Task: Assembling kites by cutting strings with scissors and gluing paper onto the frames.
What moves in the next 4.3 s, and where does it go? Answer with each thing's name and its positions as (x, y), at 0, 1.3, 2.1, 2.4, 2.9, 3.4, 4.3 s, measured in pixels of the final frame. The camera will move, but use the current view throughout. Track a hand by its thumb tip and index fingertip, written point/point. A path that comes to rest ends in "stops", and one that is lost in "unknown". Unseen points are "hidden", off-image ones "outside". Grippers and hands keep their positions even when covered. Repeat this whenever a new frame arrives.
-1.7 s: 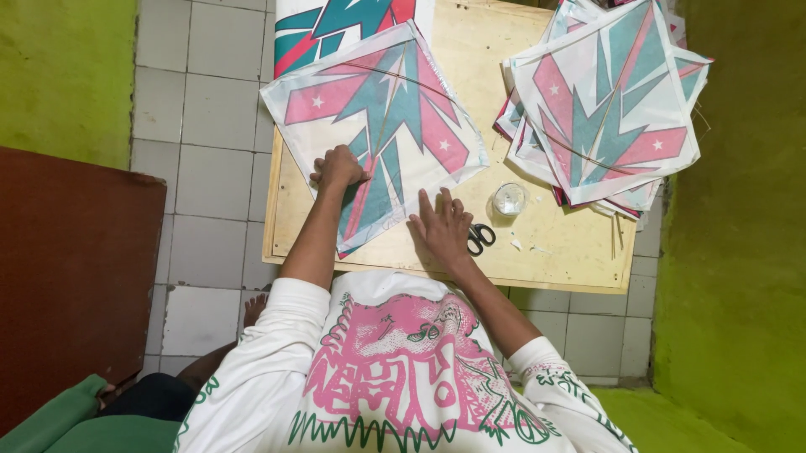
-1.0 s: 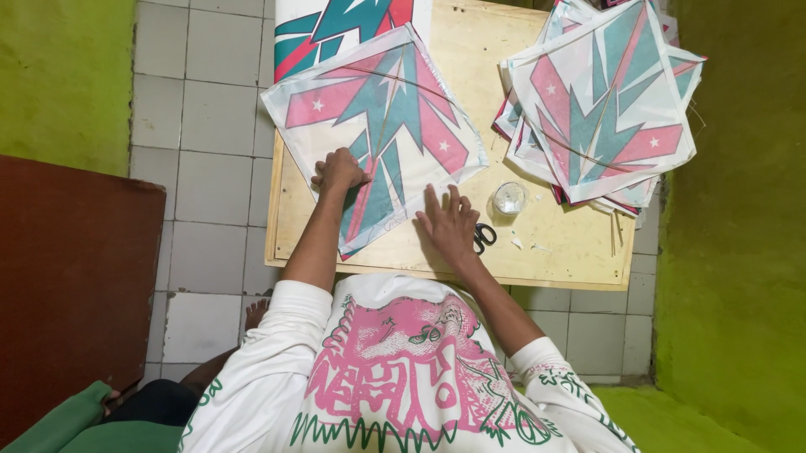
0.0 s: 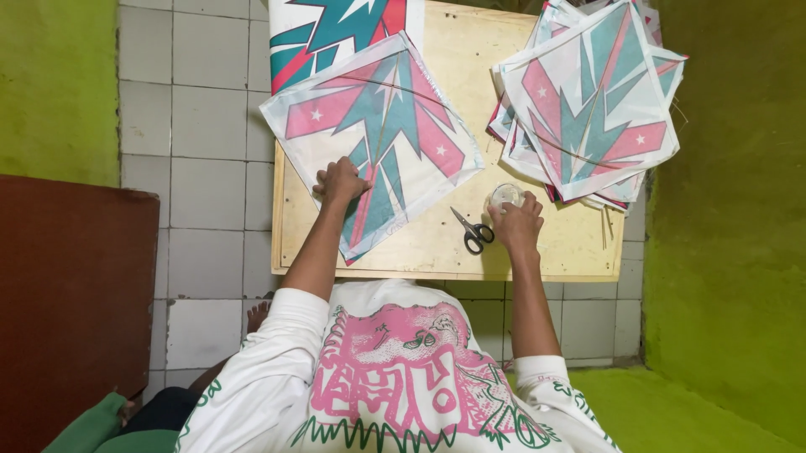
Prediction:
right hand: (489, 205)/(503, 207) (496, 208)/(520, 192) (428, 216)/(435, 195) (432, 209)/(440, 190) (434, 203)/(442, 186) (433, 206)/(442, 189) (441, 199)/(446, 188)

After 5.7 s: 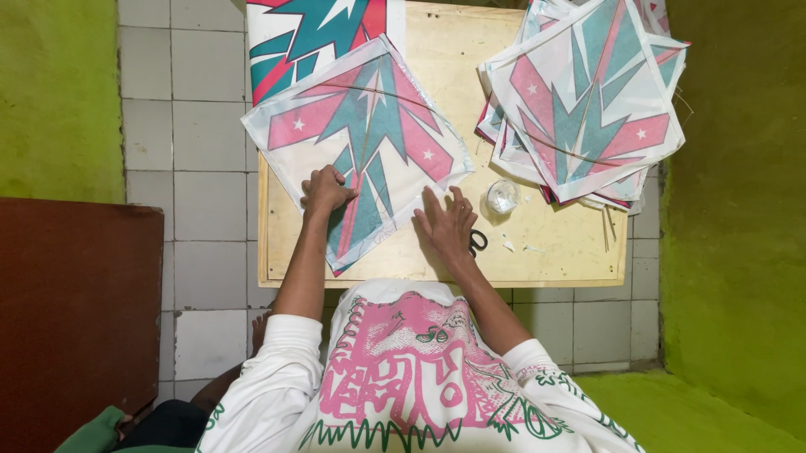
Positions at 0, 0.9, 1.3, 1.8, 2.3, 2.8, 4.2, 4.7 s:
left hand: (357, 193)/(342, 184) (356, 193)/(342, 184) (356, 193)/(341, 183) (357, 193)/(342, 183) (357, 193)/(351, 190) (343, 197)/(336, 199) (353, 183)/(344, 180) (352, 182)/(343, 179)
right hand: (419, 210)/(429, 191) (404, 227)/(409, 206) (394, 235)/(395, 213) (430, 202)/(437, 183) (487, 201)/(500, 205) (492, 201)/(512, 192) (412, 227)/(419, 211) (420, 221)/(428, 206)

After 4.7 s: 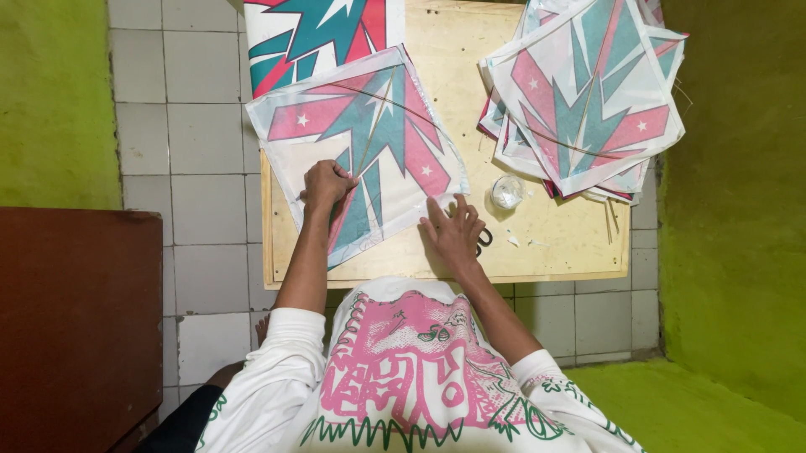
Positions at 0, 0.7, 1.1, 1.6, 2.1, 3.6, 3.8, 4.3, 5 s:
right hand: (425, 219)/(432, 204) (437, 207)/(445, 196) (430, 216)/(439, 202) (426, 219)/(432, 204) (415, 226)/(416, 209) (439, 210)/(444, 194) (443, 212)/(443, 194) (430, 219)/(439, 196) (432, 217)/(440, 195)

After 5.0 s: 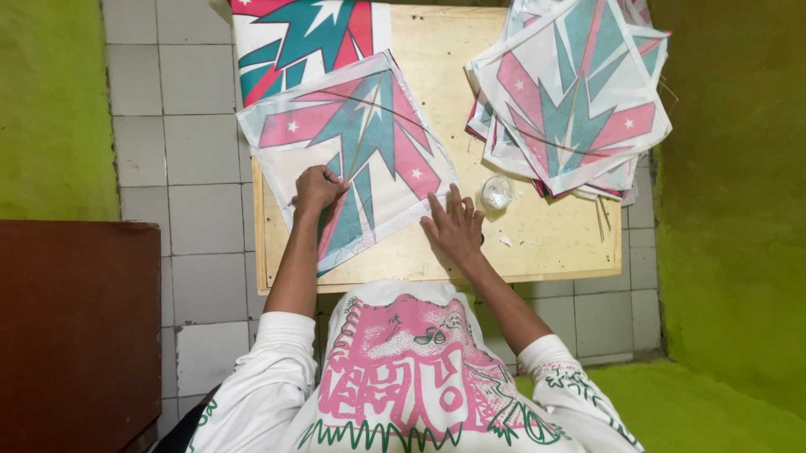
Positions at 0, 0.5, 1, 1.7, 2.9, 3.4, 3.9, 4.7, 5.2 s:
right hand: (422, 218)/(430, 196) (406, 233)/(410, 211) (399, 237)/(402, 213) (483, 200)/(499, 191) (431, 215)/(442, 195) (428, 208)/(451, 187) (434, 207)/(451, 185) (441, 204)/(454, 187) (439, 200)/(448, 186)

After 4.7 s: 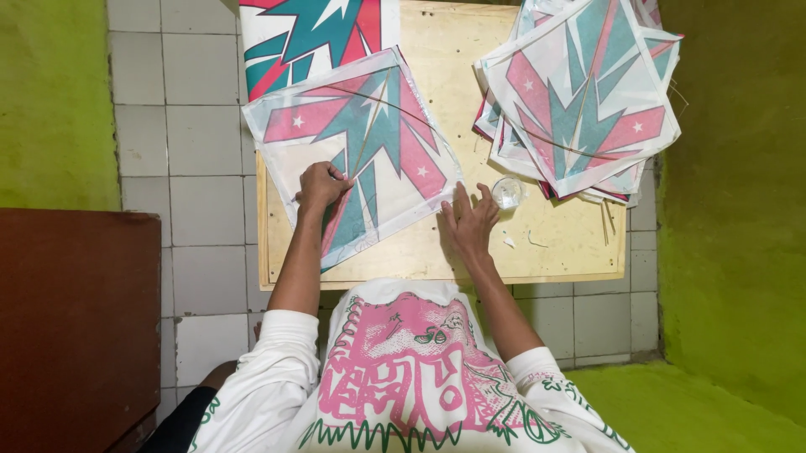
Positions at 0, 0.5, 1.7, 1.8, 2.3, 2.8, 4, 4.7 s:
right hand: (446, 204)/(460, 186) (445, 199)/(454, 185) (433, 204)/(449, 187) (432, 203)/(451, 184) (439, 202)/(454, 189) (443, 205)/(459, 194) (436, 208)/(446, 195) (512, 202)/(531, 186)

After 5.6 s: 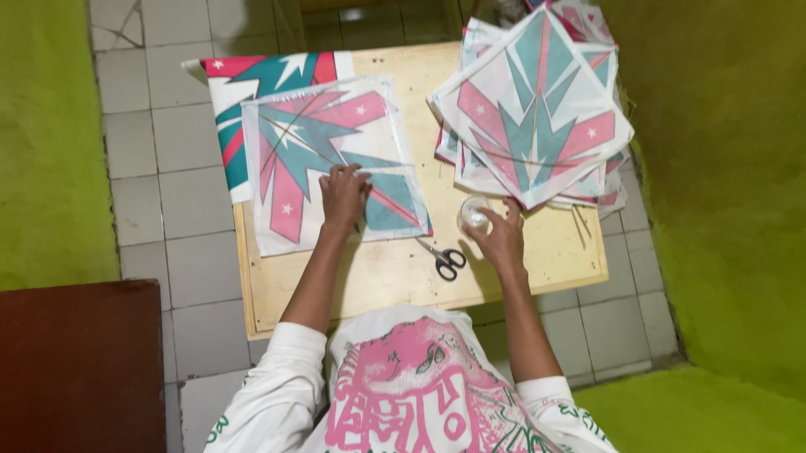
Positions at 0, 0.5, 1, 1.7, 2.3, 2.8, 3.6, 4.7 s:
white paper kite with pink and teal pattern: (330, 166) (333, 168) (323, 191) stops
left hand: (368, 187)/(368, 178) (373, 192)/(371, 192) (373, 193)/(370, 191) (401, 229)/(382, 207) (393, 246)/(381, 252) (384, 242)/(384, 243) (383, 240)/(387, 234) (380, 244)/(394, 237)
right hand: (464, 229)/(478, 211) (464, 227)/(475, 222) (470, 224)/(481, 216) (448, 237)/(462, 214) (473, 224)/(479, 223) (470, 220)/(478, 216) (453, 223)/(459, 210) (415, 223)/(425, 208)

